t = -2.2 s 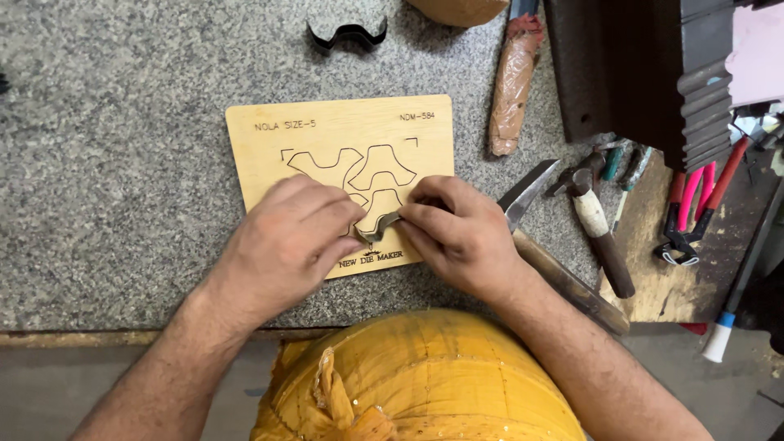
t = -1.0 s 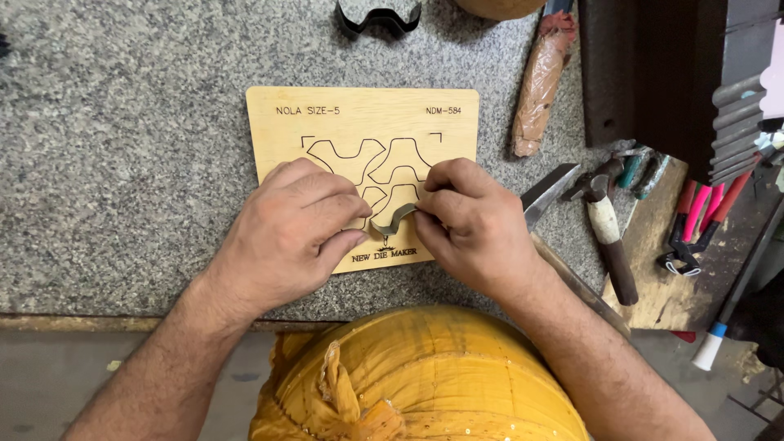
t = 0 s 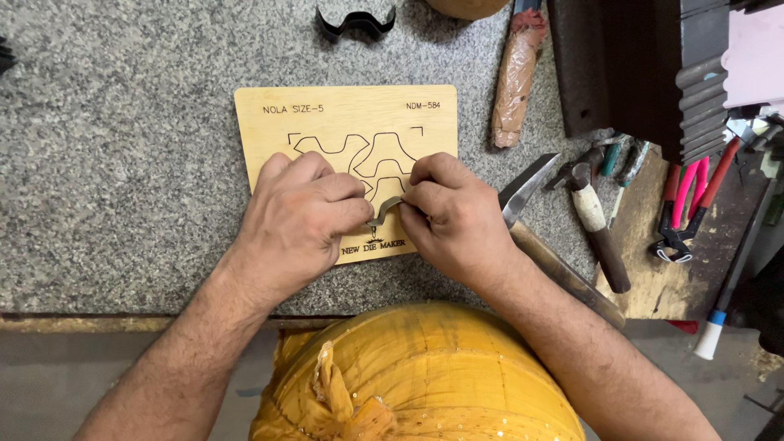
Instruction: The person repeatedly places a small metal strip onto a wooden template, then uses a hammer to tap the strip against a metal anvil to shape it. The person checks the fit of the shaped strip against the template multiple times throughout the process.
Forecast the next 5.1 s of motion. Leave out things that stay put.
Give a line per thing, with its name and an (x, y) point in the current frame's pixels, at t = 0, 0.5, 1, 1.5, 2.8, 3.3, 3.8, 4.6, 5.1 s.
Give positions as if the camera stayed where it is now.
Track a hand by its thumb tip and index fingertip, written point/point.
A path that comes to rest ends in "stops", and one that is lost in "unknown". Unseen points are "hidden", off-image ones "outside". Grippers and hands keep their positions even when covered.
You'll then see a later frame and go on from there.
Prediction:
small bent steel strip: (383, 211) (386, 210) (385, 207) (381, 217) (547, 196) (648, 185) (678, 150) (674, 142) (675, 142)
large cross-peen hammer with wooden handle: (526, 240) (526, 240) (526, 240) (526, 240) (762, 280) (755, 268) (717, 251) (709, 261) (693, 259)
left hand: (353, 215)/(364, 219) (358, 218)/(363, 221) (352, 210)/(363, 217) (377, 229)/(391, 195) (553, 241)/(546, 188) (644, 230)/(647, 173) (668, 184)/(676, 147) (669, 173)/(676, 133) (658, 174)/(676, 137)
right hand: (403, 207)/(407, 199) (404, 208)/(409, 197) (406, 207)/(401, 190) (440, 225)/(419, 198) (679, 404)/(696, 348) (689, 357)/(719, 306) (687, 336)/(729, 280) (688, 333)/(761, 290) (699, 335)/(759, 299)

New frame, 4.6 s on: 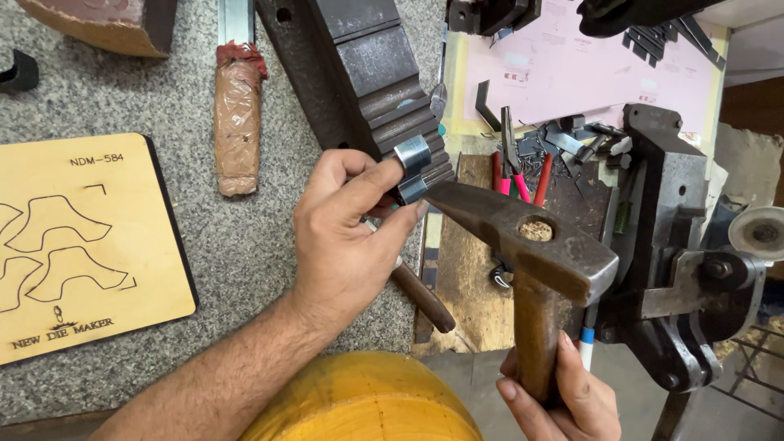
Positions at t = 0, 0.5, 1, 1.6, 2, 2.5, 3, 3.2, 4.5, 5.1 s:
large cross-peen hammer with wooden handle: (535, 290) (523, 288) (574, 324) (525, 282) (544, 295) (547, 300) (565, 336) (523, 289) (522, 314) (548, 312)
right hand: (508, 380)/(560, 330) (518, 382)/(564, 339) (565, 377)/(543, 361) (512, 380)/(563, 335) (519, 384)/(561, 341) (516, 391)/(550, 342) (516, 381)/(537, 336) (508, 388)/(550, 340) (509, 394)/(542, 345) (515, 387)/(541, 349)

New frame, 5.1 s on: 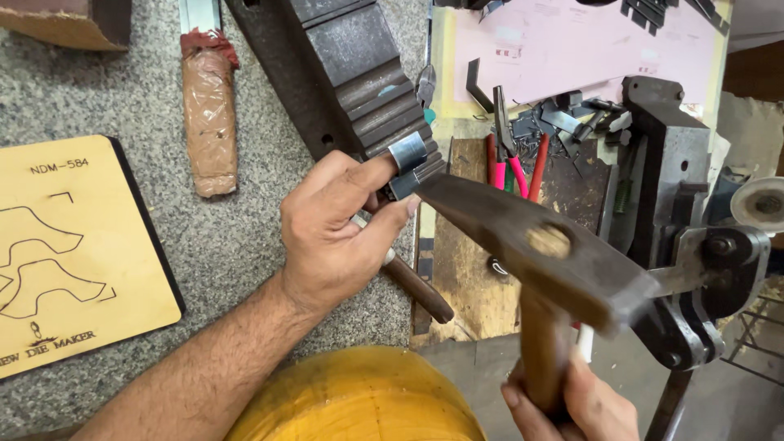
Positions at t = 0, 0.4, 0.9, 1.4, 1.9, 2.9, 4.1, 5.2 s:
small bent steel strip: (405, 167) (401, 171) (406, 170) (395, 173) (173, 298) outside (7, 312) (98, 340)
large cross-peen hammer with wooden handle: (544, 304) (518, 273) (520, 271) (531, 285) (357, 315) (298, 303) stops
left hand: (405, 204)/(398, 168) (408, 203)/(399, 167) (404, 204)/(397, 171) (397, 208)/(389, 168) (133, 345)/(116, 288) outside outside (119, 365)/(133, 310)
right hand: (514, 381)/(538, 342) (512, 386)/(556, 331) (516, 385)/(555, 335) (513, 392)/(560, 337) (416, 385)/(409, 362) (50, 325)/(29, 309) (67, 304)/(51, 295) (85, 397)/(57, 411)

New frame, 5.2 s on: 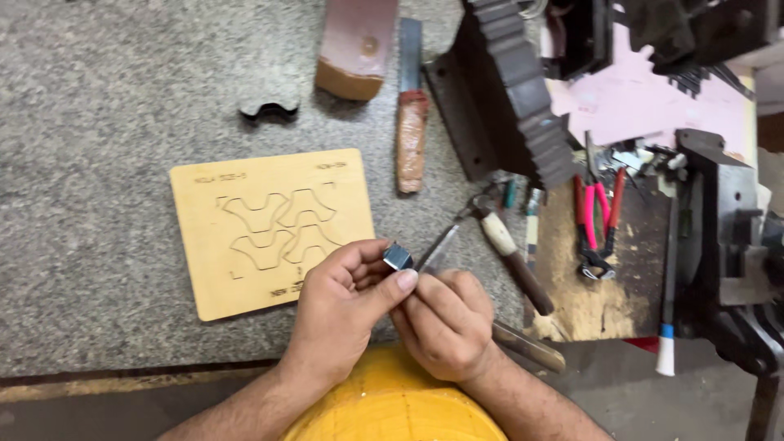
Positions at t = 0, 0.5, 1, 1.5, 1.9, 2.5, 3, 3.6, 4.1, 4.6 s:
small bent steel strip: (398, 258) (478, 240) (544, 200) (558, 184) (549, 183) (559, 183) (551, 185) (550, 185) (552, 188) (387, 248)
large cross-peen hammer with wooden handle: (461, 306) (448, 304) (660, 310) (636, 245) (607, 238) (697, 282) (605, 244) (620, 266) (614, 224) (472, 278)
left hand: (403, 279)/(399, 250) (480, 254)/(472, 223) (550, 208)/(534, 181) (565, 194)/(553, 167) (563, 191)/(549, 165) (566, 192)/(554, 168) (562, 192)/(549, 168) (560, 193)/(546, 168) (562, 193)/(549, 169) (394, 259)/(378, 228)
right hand: (395, 291)/(402, 286) (505, 347)/(525, 326) (645, 380)/(633, 344) (631, 340)/(674, 289) (621, 330)/(659, 284) (627, 329)/(653, 299) (620, 332)/(653, 293) (625, 326)/(631, 297) (626, 336)/(655, 281) (552, 334)/(550, 304)

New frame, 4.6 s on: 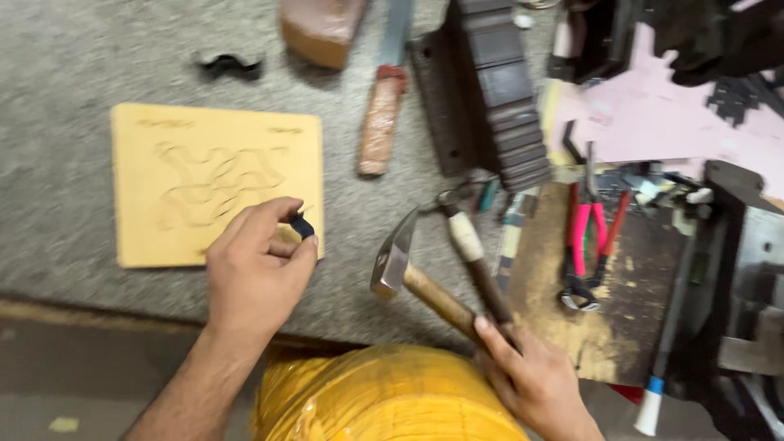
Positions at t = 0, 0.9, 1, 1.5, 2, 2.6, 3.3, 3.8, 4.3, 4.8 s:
small bent steel strip: (301, 227) (224, 227) (220, 228) (216, 222) (217, 219) (234, 216) (290, 244) (492, 371) (715, 310) (723, 250)
large cross-peen hammer with wooden handle: (419, 282) (378, 269) (378, 269) (378, 269) (378, 269) (378, 269) (378, 269) (378, 269) hidden hidden
left hand: (308, 239)/(295, 204) (168, 215)/(173, 198) (176, 226)/(184, 203) (185, 229)/(196, 217) (188, 232)/(194, 214) (205, 232)/(207, 228) (268, 283)/(254, 273) (477, 399)/(494, 392) (691, 314)/(695, 308) (708, 249)/(712, 247)
right hand: (488, 357)/(485, 323) (244, 240)/(249, 226) (242, 233)/(244, 218) (235, 224)/(234, 211) (244, 221)/(235, 210) (248, 226)/(241, 196) (299, 269)/(298, 258) (496, 381)/(482, 377) outside outside

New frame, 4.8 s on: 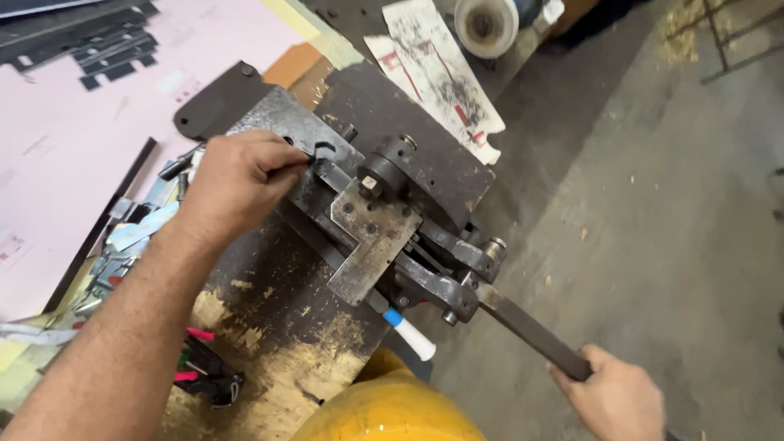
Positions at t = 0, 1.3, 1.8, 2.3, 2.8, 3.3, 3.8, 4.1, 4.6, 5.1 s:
small bent steel strip: (318, 151) (327, 157) (328, 157) (314, 153) (310, 146) (320, 152) (318, 147) (323, 198) outside outside
steel lever handle of bending machine: (562, 356) (589, 363) (574, 362) (588, 362) (574, 363) (587, 375) (569, 363) (561, 384) outside hidden
left hand: (304, 170)/(306, 161) (306, 168)/(314, 160) (308, 180)/(317, 161) (313, 193)/(295, 163) (311, 186)/(287, 153) (319, 183)/(298, 148) (322, 186)/(297, 150) (343, 237)/(314, 196) outside outside
right hand: (549, 364)/(578, 367) (580, 371)/(587, 361) (566, 365)/(576, 362) (589, 379)/(597, 375) (568, 382)/(577, 373) (576, 384)/(583, 376) (562, 385)/(570, 376) (549, 406)/(565, 384) outside outside

